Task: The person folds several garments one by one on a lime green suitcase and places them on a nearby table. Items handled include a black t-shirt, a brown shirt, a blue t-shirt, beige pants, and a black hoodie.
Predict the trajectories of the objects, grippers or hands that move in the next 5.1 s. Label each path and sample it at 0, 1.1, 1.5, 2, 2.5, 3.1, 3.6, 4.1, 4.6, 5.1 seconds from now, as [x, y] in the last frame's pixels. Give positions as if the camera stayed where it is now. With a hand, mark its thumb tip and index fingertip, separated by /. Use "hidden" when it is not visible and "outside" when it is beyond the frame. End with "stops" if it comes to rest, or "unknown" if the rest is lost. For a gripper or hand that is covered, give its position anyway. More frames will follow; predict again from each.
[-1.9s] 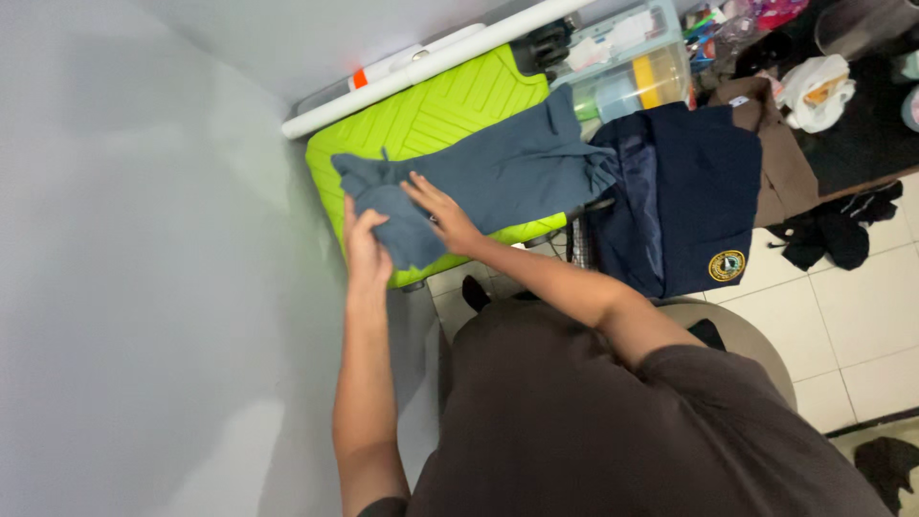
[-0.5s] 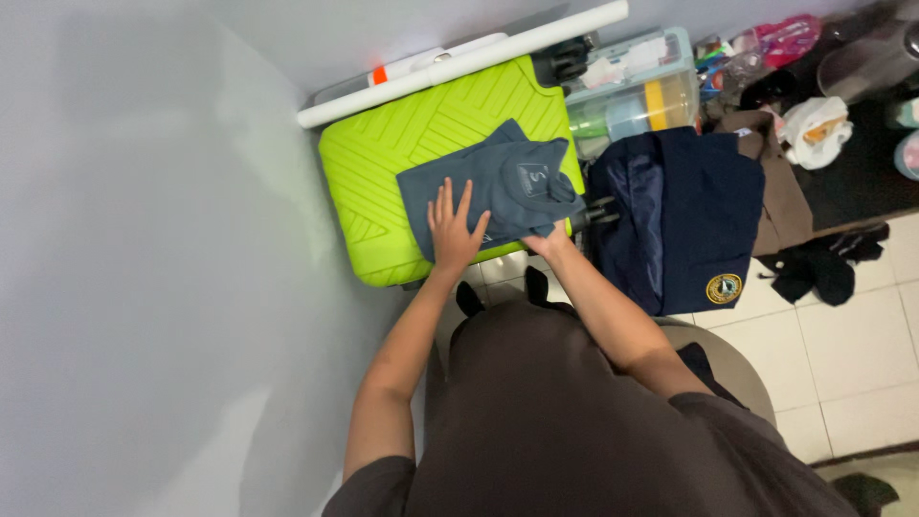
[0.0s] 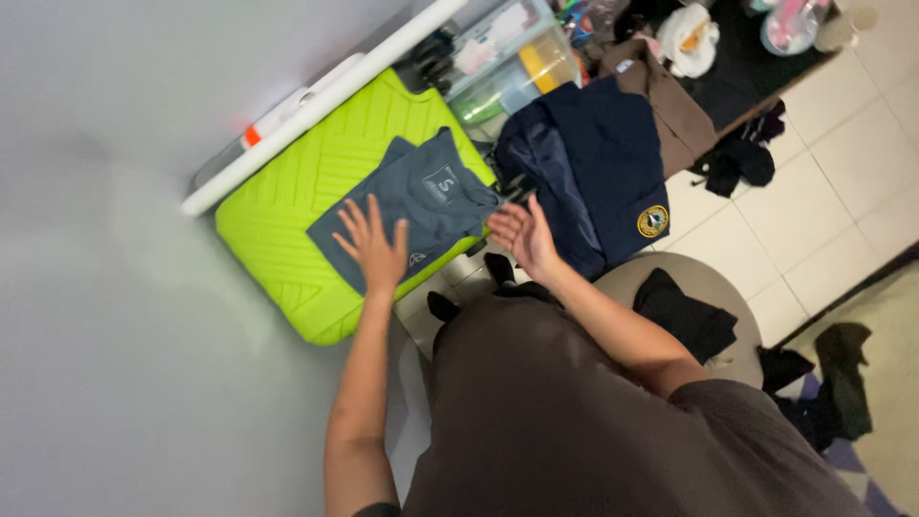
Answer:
blue t-shirt: [408, 210] [525, 166] [584, 162] [547, 161] [600, 199] [663, 209] stops
beige pants: hidden hidden hidden [665, 469] [665, 469] [665, 469] [664, 458] [676, 462] [638, 378] [594, 364]
left hand: [406, 223]/[369, 196] [488, 187]/[465, 145] [568, 224]/[573, 177] [544, 203]/[543, 193] [647, 260]/[656, 247] [709, 465]/[713, 463] [705, 428]/[704, 427] [691, 412]/[688, 411] [753, 422]/[744, 439] [718, 429]/[711, 446]
right hand: [531, 200]/[498, 208] [592, 157]/[590, 110] [626, 148]/[647, 106] [550, 200]/[557, 156] [617, 320]/[614, 311] [647, 485]/[644, 474] [731, 497]/[716, 478] [764, 497]/[762, 490] [639, 459]/[630, 444] [752, 419]/[740, 388]

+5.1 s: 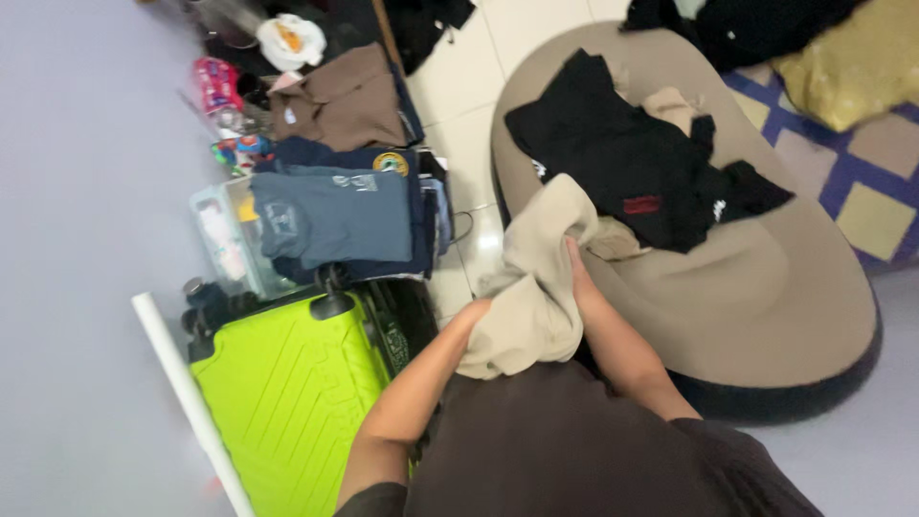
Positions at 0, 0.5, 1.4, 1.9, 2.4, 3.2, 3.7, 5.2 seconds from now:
beige pants: [531, 280] [523, 239] [509, 301] [585, 222] [510, 275] [435, 329] [442, 343] [595, 180]
left hand: [529, 275]/[553, 283] [449, 294]/[463, 289] [499, 299]/[511, 291] [441, 275]/[448, 267] [407, 300]/[412, 291] outside/[359, 485] [350, 516]/[387, 470] [485, 253]/[494, 239]
right hand: [557, 218]/[523, 216] [528, 273]/[493, 266] [513, 343]/[485, 320] [632, 243]/[623, 217] [543, 301]/[531, 295] [475, 263]/[464, 244] [438, 321]/[410, 315] [714, 173]/[710, 183]

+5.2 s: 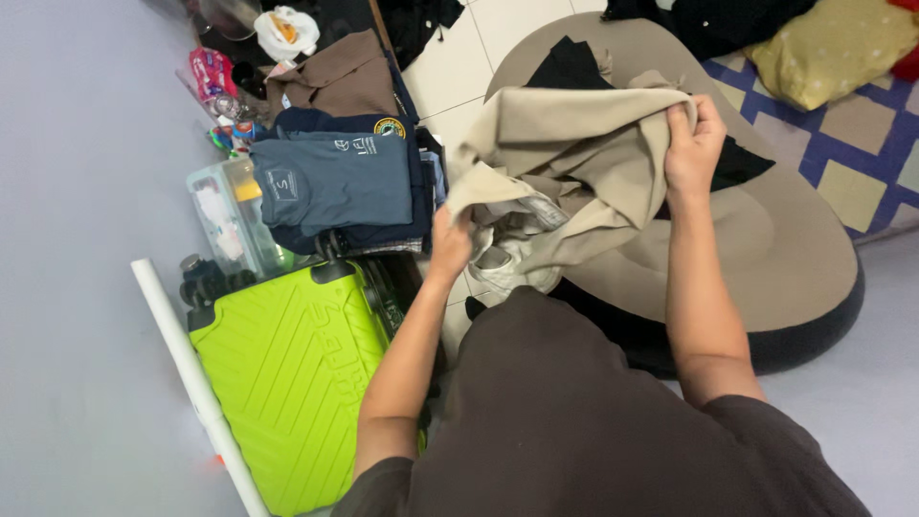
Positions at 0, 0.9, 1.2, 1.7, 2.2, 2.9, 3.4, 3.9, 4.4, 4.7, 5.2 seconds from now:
beige pants: [567, 165] [485, 153] [454, 145] [495, 234] [508, 238] [493, 234] [499, 229] [507, 229] [506, 239] [501, 235] [536, 210]
left hand: [465, 209]/[473, 196] [432, 140]/[440, 123] [398, 149]/[403, 126] [434, 203]/[434, 197] [509, 262]/[506, 250] [466, 212]/[463, 211] [488, 217]/[481, 224] [485, 228]/[475, 229] [447, 250]/[436, 232] [434, 215]/[394, 201] [421, 202]/[412, 176]
right hand: [670, 104]/[667, 114] [486, 287]/[486, 233] [499, 222]/[491, 208] [541, 202]/[539, 195] [528, 240]/[524, 230] [529, 225]/[523, 215] [514, 218]/[513, 206] [559, 239]/[560, 226] [580, 205]/[575, 199] [582, 263]/[584, 250] [633, 179]/[643, 178]

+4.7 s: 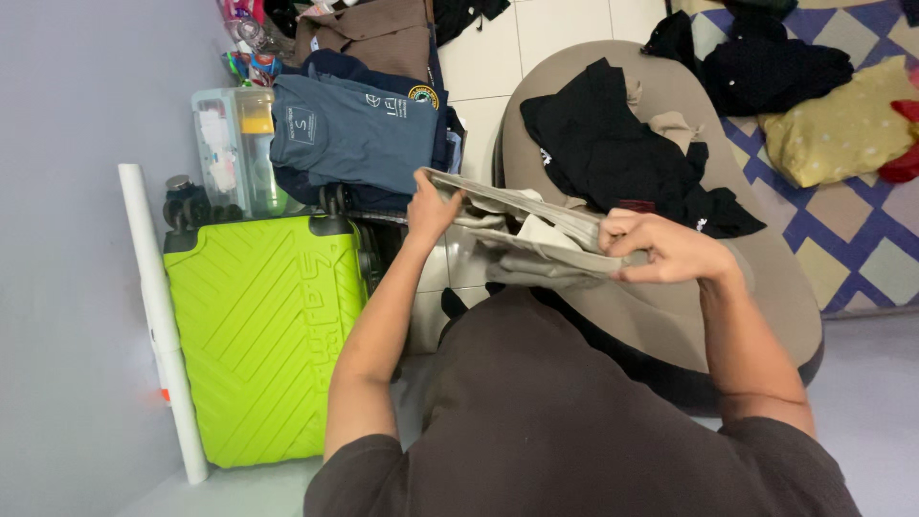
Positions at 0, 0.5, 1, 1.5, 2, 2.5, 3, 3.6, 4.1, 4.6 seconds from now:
beige pants: [531, 233] [576, 217] [596, 190] [586, 196] [550, 217] [538, 185] [590, 110] [566, 158] [500, 170] [543, 227]
left hand: [463, 195]/[426, 169] [459, 176]/[459, 148] [476, 138]/[477, 128] [439, 115]/[430, 116] [577, 66]/[592, 107] [553, 70]/[550, 21] [567, 168]/[555, 126] [545, 119]/[558, 96] [448, 87]/[482, 92] [510, 199]/[563, 188]
right hand: [616, 281]/[620, 269] [685, 213]/[694, 215] [752, 163]/[781, 171] [774, 207]/[800, 208] [601, 109]/[615, 101] [583, 87]/[575, 98] [717, 43]/[697, 49] [600, 173]/[580, 147] [546, 265]/[527, 236] [620, 211]/[567, 180]

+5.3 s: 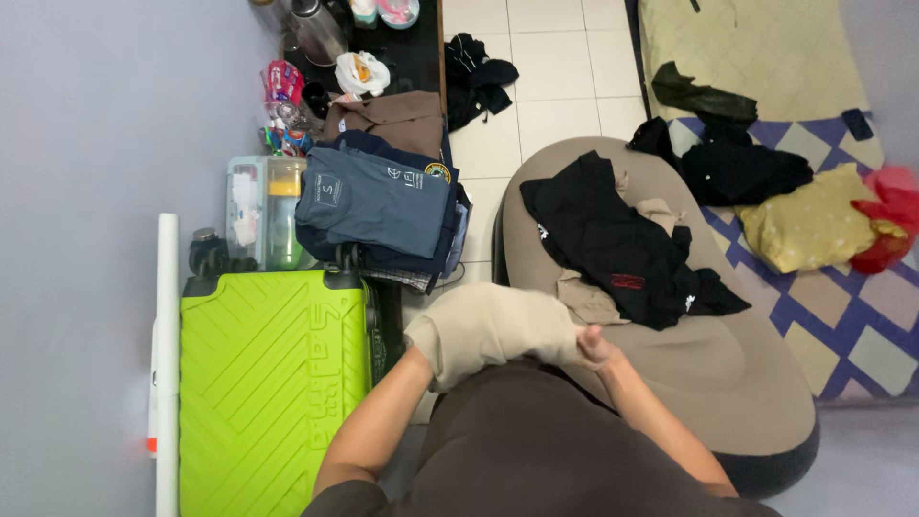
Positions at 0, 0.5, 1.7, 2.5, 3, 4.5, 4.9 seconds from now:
beige pants: [495, 327] [507, 279] [528, 234] [579, 231] [478, 229] [392, 197] [425, 196]
left hand: [512, 318]/[549, 308] [474, 268]/[498, 256] [494, 221]/[498, 210] [536, 260]/[532, 238] [460, 273]/[448, 257] [387, 225]/[340, 192] [396, 226]/[362, 194]
right hand: [591, 335]/[535, 329] [571, 257]/[563, 247] [597, 237]/[595, 212] [669, 183]/[675, 184] [539, 119]/[535, 110] [416, 241]/[438, 197] [441, 242]/[464, 201]

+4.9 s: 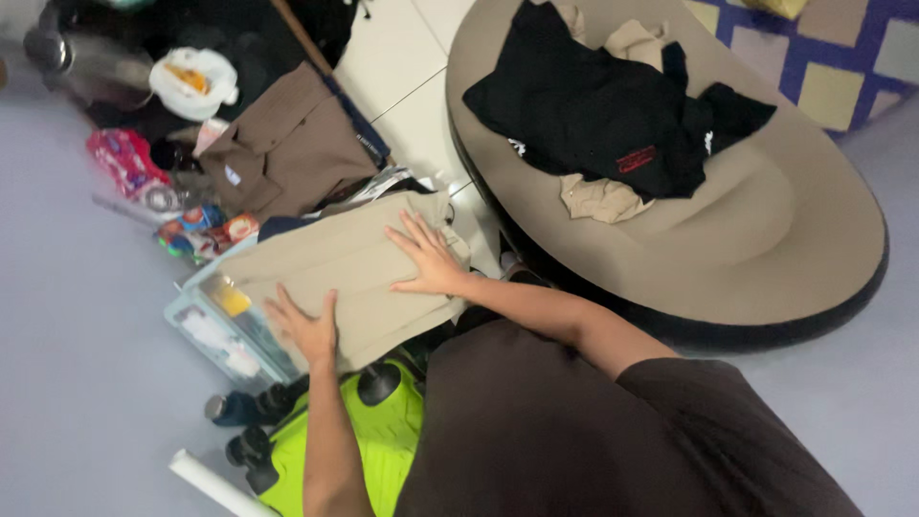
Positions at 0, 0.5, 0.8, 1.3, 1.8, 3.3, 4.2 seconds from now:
beige pants: [345, 280] [423, 256] stops
black t-shirt with red and white print: [582, 108] [582, 108] [582, 108] [587, 119] [567, 109] [387, 354] [483, 436]
left hand: [336, 296]/[275, 290] [557, 205]/[559, 185] [600, 194]/[601, 182] [583, 203]/[576, 183] [570, 166]/[554, 135] [372, 345]/[355, 300] outside
right hand: [395, 292]/[387, 231] [619, 210]/[610, 212] [673, 178]/[657, 193] [667, 142]/[653, 154] [595, 205]/[584, 192] outside [394, 502]/[388, 502]

